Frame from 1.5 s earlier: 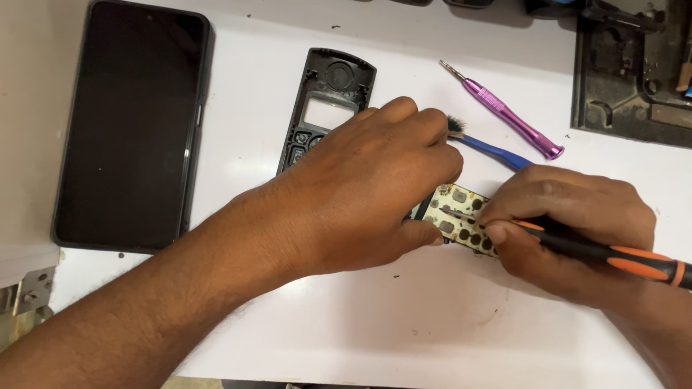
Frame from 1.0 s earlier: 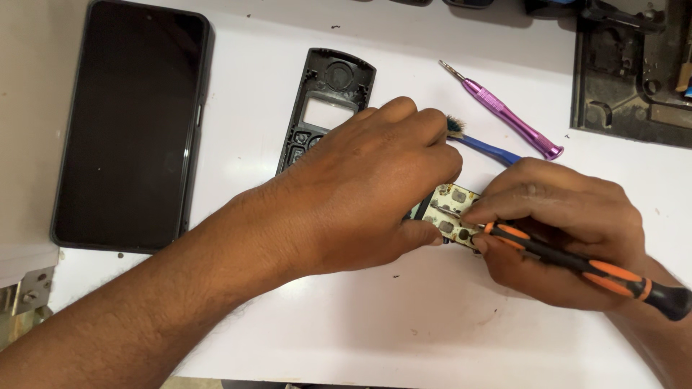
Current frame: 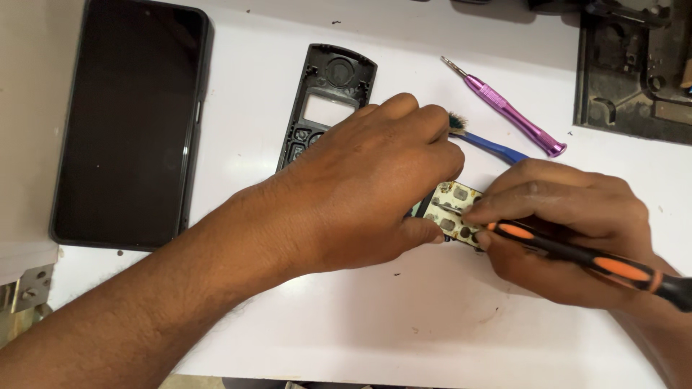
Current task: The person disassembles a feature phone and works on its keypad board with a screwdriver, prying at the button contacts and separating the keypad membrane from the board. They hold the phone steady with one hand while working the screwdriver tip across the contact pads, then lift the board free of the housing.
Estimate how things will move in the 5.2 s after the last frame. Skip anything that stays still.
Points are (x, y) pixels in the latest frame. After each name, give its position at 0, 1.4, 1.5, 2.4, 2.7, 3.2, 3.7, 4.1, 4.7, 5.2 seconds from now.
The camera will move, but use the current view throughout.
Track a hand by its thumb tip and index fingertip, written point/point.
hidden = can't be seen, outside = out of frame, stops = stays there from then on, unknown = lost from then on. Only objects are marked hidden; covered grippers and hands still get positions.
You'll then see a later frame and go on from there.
orange and black screwdriver: (574, 254) (583, 251) (572, 251) (605, 248) (604, 252) (602, 251) (600, 249) (608, 242) stops
right hand: (488, 236)/(475, 214) (488, 235)/(476, 214) (488, 235)/(476, 214) (508, 226)/(497, 211) (511, 235)/(498, 217) (505, 233)/(498, 216) (504, 228)/(499, 215) (517, 222)/(505, 203) (510, 230)/(499, 211) (509, 227)/(496, 209)

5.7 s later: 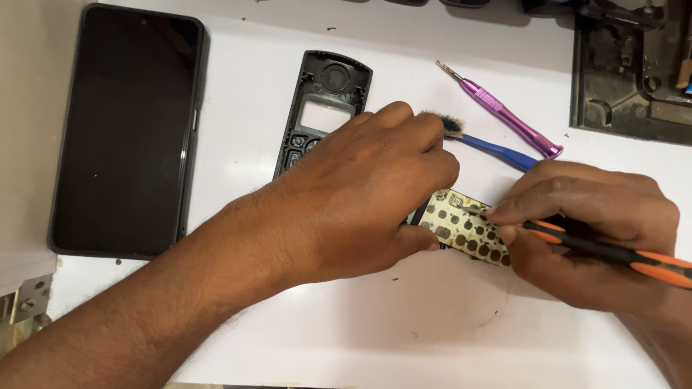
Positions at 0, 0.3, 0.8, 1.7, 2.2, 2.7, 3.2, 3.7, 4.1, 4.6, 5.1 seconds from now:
orange and black screwdriver: (610, 252) (606, 249) (594, 250) (574, 250) (579, 251) (585, 250) (580, 249) (575, 248) (581, 248) (579, 242) (580, 241)
left hand: (433, 252)/(425, 205) (435, 253)/(427, 203) (423, 249)/(420, 199) (422, 238)/(421, 200) (423, 237)/(417, 203) (423, 242)/(419, 204) (424, 241)/(425, 202) (422, 242)/(423, 203) (426, 242)/(415, 207) stops
right hand: (507, 232)/(500, 217) (510, 234)/(499, 215) (498, 229)/(493, 204) (491, 234)/(486, 211) (490, 234)/(485, 210) (493, 228)/(486, 211) (493, 236)/(485, 214) (491, 234)/(482, 215) (490, 233)/(483, 213) (488, 229)/(483, 209) (489, 228)/(483, 207)

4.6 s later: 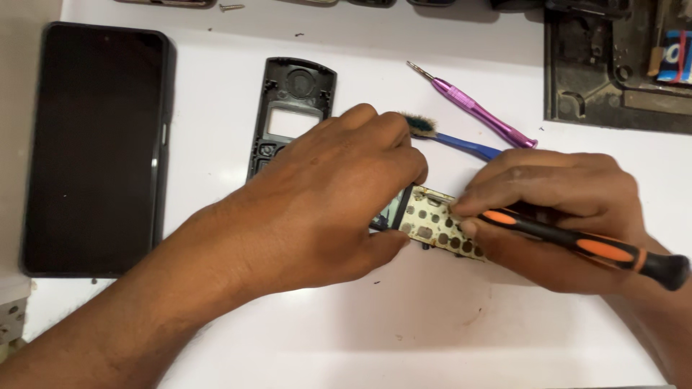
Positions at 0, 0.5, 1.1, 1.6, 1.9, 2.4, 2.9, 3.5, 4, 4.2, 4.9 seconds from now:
orange and black screwdriver: (556, 236) (558, 234) (591, 212) (586, 212) (575, 224) (575, 236) (584, 236) (584, 234) (579, 234) (579, 232) (591, 219)
phone keypad circuit board: (418, 213) (419, 214) (401, 196) (392, 191) stops
black phone front housing: (269, 153) (269, 153) (250, 141) stops
left hand: (407, 244)/(403, 203) (407, 242)/(401, 205) (379, 228)/(384, 174) (397, 226)/(398, 170) (399, 230)/(398, 173) stops
right hand: (467, 227)/(460, 207) (469, 225)/(462, 204) (511, 204)/(500, 185) (498, 218)/(502, 198) (496, 230)/(495, 212) (508, 241)/(493, 223) (507, 241)/(499, 222) (506, 233)/(493, 220) (498, 235)/(491, 221) (495, 229)/(493, 218) (501, 215)/(501, 214)

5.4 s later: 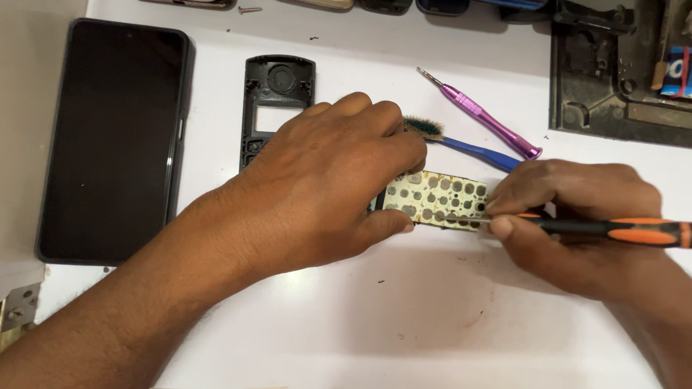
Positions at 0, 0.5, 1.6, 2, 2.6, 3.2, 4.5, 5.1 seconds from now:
orange and black screwdriver: (584, 228) (579, 232) (581, 246) (587, 239) (606, 247) (598, 244) (598, 252) (595, 255)
right hand: (500, 225)/(503, 219) (495, 229)/(499, 223) (498, 247)/(492, 224) (504, 232)/(504, 221) (525, 243)/(519, 230) (511, 243)/(507, 231) (516, 251)/(511, 242) (512, 255)/(505, 242)

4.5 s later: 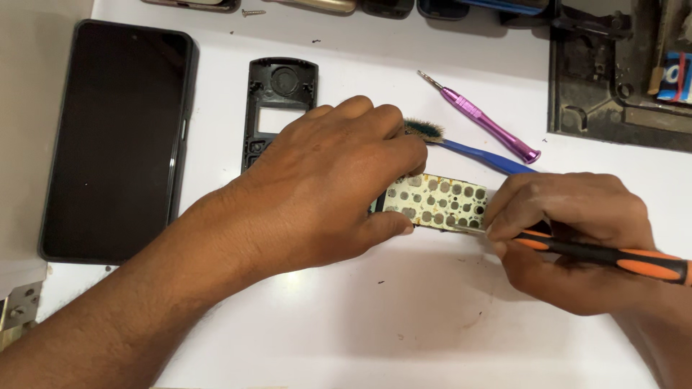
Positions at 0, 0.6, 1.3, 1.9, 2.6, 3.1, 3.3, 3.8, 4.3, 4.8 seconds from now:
orange and black screwdriver: (595, 253) (592, 256) (618, 243) (628, 236) (622, 240) (638, 224) (627, 219) (621, 223) (608, 223) (598, 218)
right hand: (514, 253)/(510, 243) (511, 256)/(504, 243) (525, 242)/(523, 239) (539, 238)/(535, 241) (540, 246)/(536, 244) (547, 226)/(542, 228) (535, 214)/(532, 214) (533, 217)/(532, 215) (507, 215)/(510, 211) (507, 218)/(500, 211)

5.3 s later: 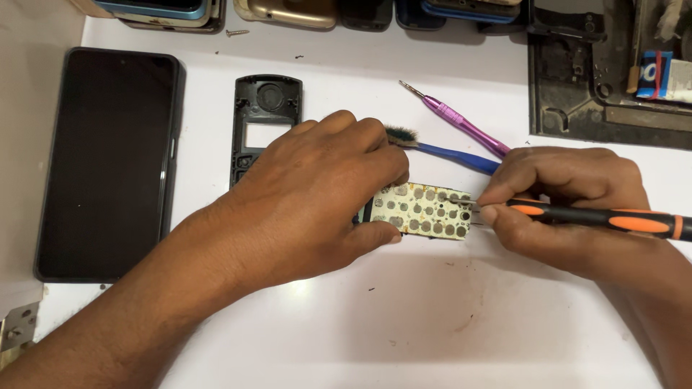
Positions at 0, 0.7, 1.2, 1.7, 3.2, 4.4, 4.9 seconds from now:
orange and black screwdriver: (584, 217) (584, 218) (584, 217) (581, 218) (529, 221) (562, 214) (540, 196)
left hand: (392, 242)/(393, 189) (388, 243)/(391, 192) (392, 243)/(393, 190) (390, 243)/(393, 192) (448, 276)/(418, 290) outside/(446, 365) outside/(474, 331)
right hand: (489, 221)/(488, 213) (489, 219)/(488, 216) (481, 215)/(476, 214) (483, 214)/(485, 210) (458, 212)/(464, 213) (499, 207)/(480, 190) (485, 197)/(479, 175)

